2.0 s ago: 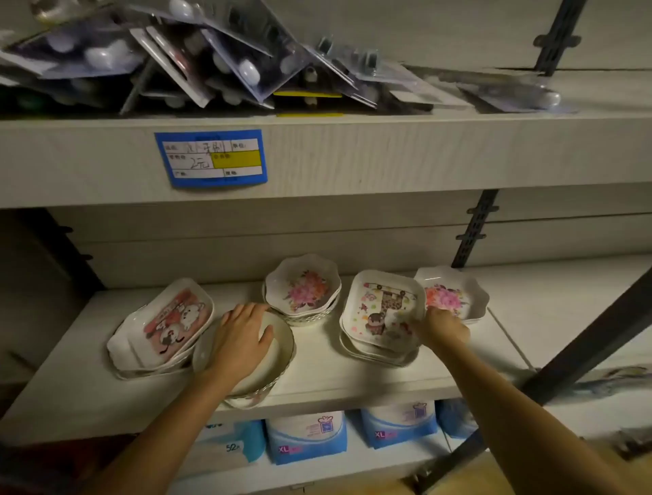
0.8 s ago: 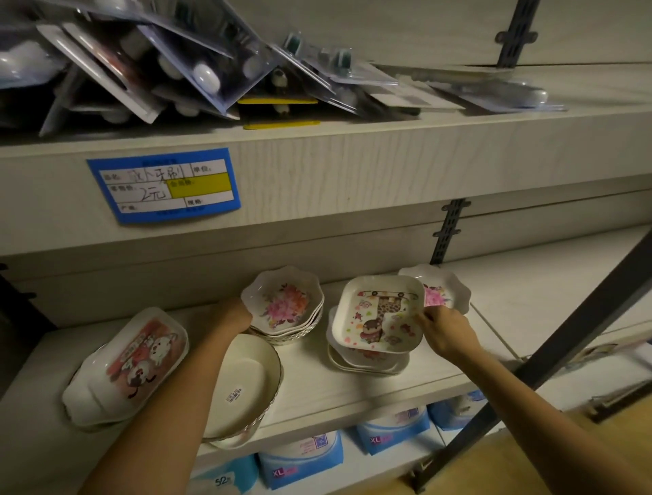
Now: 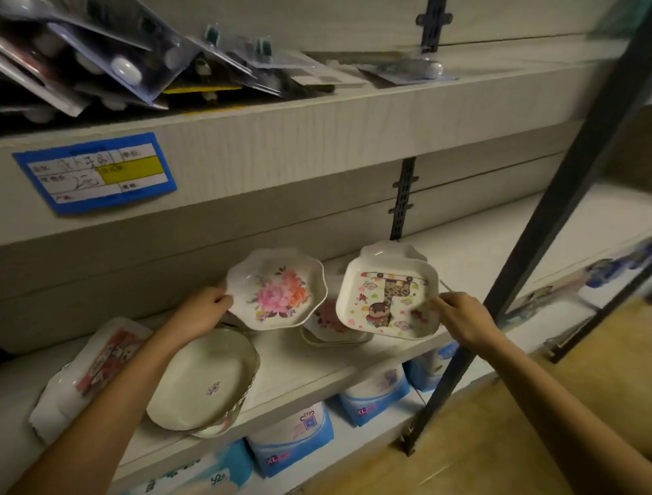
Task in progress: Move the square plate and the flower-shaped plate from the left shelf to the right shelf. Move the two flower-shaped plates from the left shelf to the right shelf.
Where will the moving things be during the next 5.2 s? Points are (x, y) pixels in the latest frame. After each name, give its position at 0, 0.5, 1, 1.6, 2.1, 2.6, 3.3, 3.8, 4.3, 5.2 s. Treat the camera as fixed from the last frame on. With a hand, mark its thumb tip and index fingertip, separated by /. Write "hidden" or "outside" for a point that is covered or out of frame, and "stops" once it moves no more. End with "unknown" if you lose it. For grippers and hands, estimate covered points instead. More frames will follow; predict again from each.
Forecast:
square plate with cartoon giraffe: (388, 297) (518, 337) outside outside (616, 223) (536, 225) (513, 223) stops
flower-shaped plate with pink roses: (276, 290) (382, 326) (531, 343) (578, 286) (543, 247) (511, 240) (481, 239) (477, 236) stops
left hand: (228, 298)/(226, 315) (337, 322)/(326, 344) (499, 344)/(496, 371) (556, 289)/(573, 311) (532, 256)/(542, 271) (503, 257)/(519, 264) (477, 246)/(476, 260) (481, 236)/(473, 254) (542, 270)/(542, 286) (440, 399)/(441, 419)
right hand: (426, 293)/(425, 313) (572, 339)/(559, 358) outside outside (645, 216)/(642, 230) (556, 212)/(552, 223) (549, 203)/(553, 207) (573, 197)/(565, 200) (568, 221)/(557, 225) (514, 315)/(502, 318)

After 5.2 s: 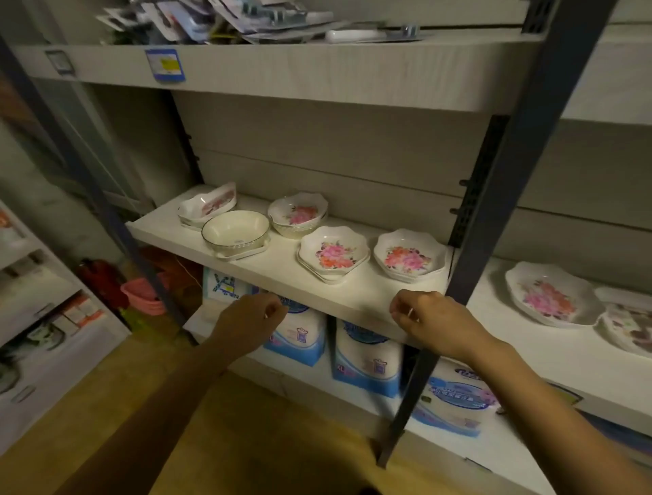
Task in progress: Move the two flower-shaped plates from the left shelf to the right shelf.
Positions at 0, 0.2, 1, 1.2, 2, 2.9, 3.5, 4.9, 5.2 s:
flower-shaped plate with pink roses: (333, 250) (333, 250) (337, 252) (339, 248) (334, 238) (345, 272) (478, 435) outside (643, 291)
flower-shaped plate with pink roses: (298, 211) (298, 211) (298, 211) (298, 211) (296, 211) (306, 221) (377, 308) (577, 294) (547, 271)
left hand: (283, 304)/(277, 318) (273, 279)/(268, 291) (265, 211)/(259, 221) (262, 200)/(260, 208) (271, 204)/(271, 210) (283, 202)/(273, 211) (345, 272)/(331, 286) (523, 284)/(531, 311) (537, 337)/(512, 314)
right hand: (393, 310)/(389, 310) (370, 285)/(369, 285) (355, 253)/(362, 266) (361, 244)/(364, 259) (359, 246)/(353, 260) (370, 291)/(367, 314) outside outside outside

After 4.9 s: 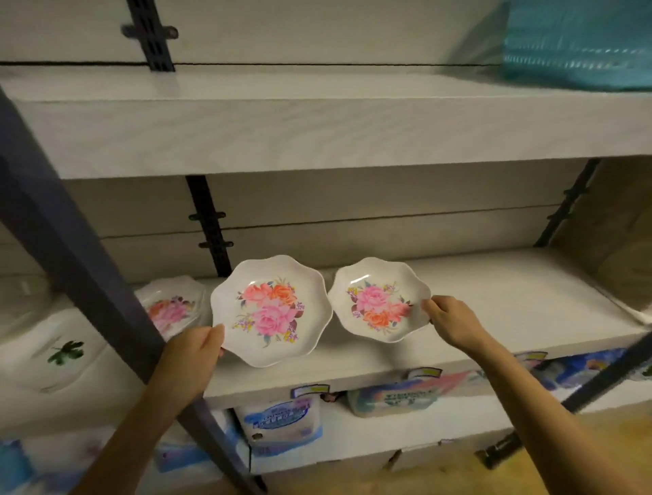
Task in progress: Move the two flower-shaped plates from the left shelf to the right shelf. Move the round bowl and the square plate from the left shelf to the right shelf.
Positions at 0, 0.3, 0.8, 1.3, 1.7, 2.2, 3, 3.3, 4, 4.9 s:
flower-shaped plate with pink roses: (380, 299) (343, 274) (304, 287) (328, 285) hidden hidden hidden hidden hidden hidden
flower-shaped plate with pink roses: (271, 310) (248, 296) (240, 304) (281, 285) (301, 286) stops
square plate with green leaf: (59, 352) (59, 352) (59, 352) (59, 352) (59, 352) (59, 352) (59, 352) (59, 352) (59, 352) (41, 346)
left hand: (222, 321)/(226, 349) (253, 365)/(225, 353) (197, 335)/(217, 352) (246, 300)/(258, 314) (270, 291)/(264, 307) (282, 289)/(270, 302) (168, 424)/(155, 444) outside outside outside
right hand: (424, 298)/(426, 321) (373, 264)/(377, 282) (325, 271)/(326, 274) (349, 268)/(368, 277) (382, 272)/(396, 283) (371, 281)/(370, 278) (253, 374)/(252, 374) (135, 451)/(140, 436) (39, 376)/(65, 384) (49, 346)/(64, 354)

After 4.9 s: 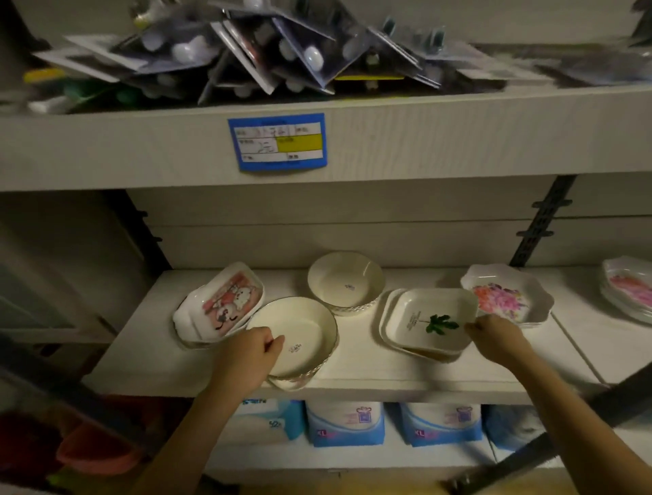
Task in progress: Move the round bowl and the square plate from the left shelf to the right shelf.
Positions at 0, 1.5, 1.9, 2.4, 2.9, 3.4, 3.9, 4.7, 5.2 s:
square plate with green leaf: (432, 320) (555, 397) outside outside outside outside outside outside outside
round cream bowl: (291, 337) (381, 322) (527, 380) outside outside outside outside outside outside
left hand: (282, 332)/(267, 355) (331, 320)/(326, 344) (481, 368)/(476, 397) outside outside outside outside outside outside
right hand: (469, 322)/(468, 331) (626, 448)/(603, 465) outside outside outside outside outside outside outside

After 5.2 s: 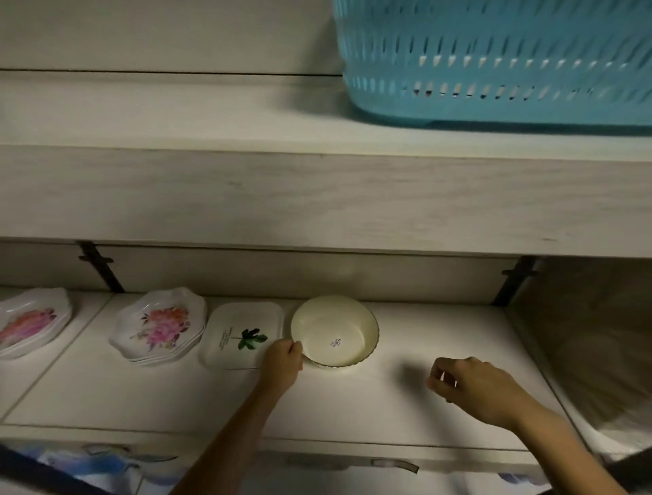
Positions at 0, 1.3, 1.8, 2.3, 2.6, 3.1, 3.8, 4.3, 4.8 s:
left hand: (297, 342)/(302, 361) outside outside outside outside outside outside outside outside
right hand: (421, 372)/(427, 375) outside outside outside outside outside outside outside outside

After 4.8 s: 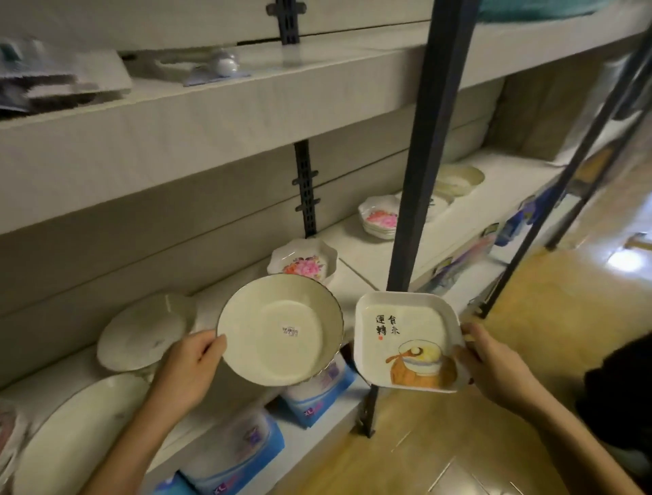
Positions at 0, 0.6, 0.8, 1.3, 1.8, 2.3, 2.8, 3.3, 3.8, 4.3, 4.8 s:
square plate with soup picture and Chinese characters: (411, 341) (603, 309) (624, 287) (569, 208) (483, 177) (433, 188) (447, 182) stops
round cream bowl: (280, 330) (463, 313) (494, 291) (475, 229) (439, 202) (437, 191) (450, 179) (463, 159) (464, 170) stops
left hand: (222, 336)/(212, 366) (424, 314)/(429, 339) (460, 291)/(469, 314) (451, 232)/(461, 246) (422, 212)/(433, 225) (421, 213)/(441, 216) (434, 193)/(447, 201) (449, 171)/(459, 176) (454, 173)/(444, 181) (475, 180)/(457, 190) (485, 240)/(470, 253)
right hand: (453, 343)/(450, 335) (636, 316)/(627, 306) (651, 292)/(641, 285) (586, 211)/(578, 209) (493, 173)/(486, 176) (443, 180)/(439, 185) (464, 175)/(458, 183) (516, 152)/(506, 156) (517, 143)/(509, 150) (496, 154)/(487, 161) (486, 200)/(469, 207)

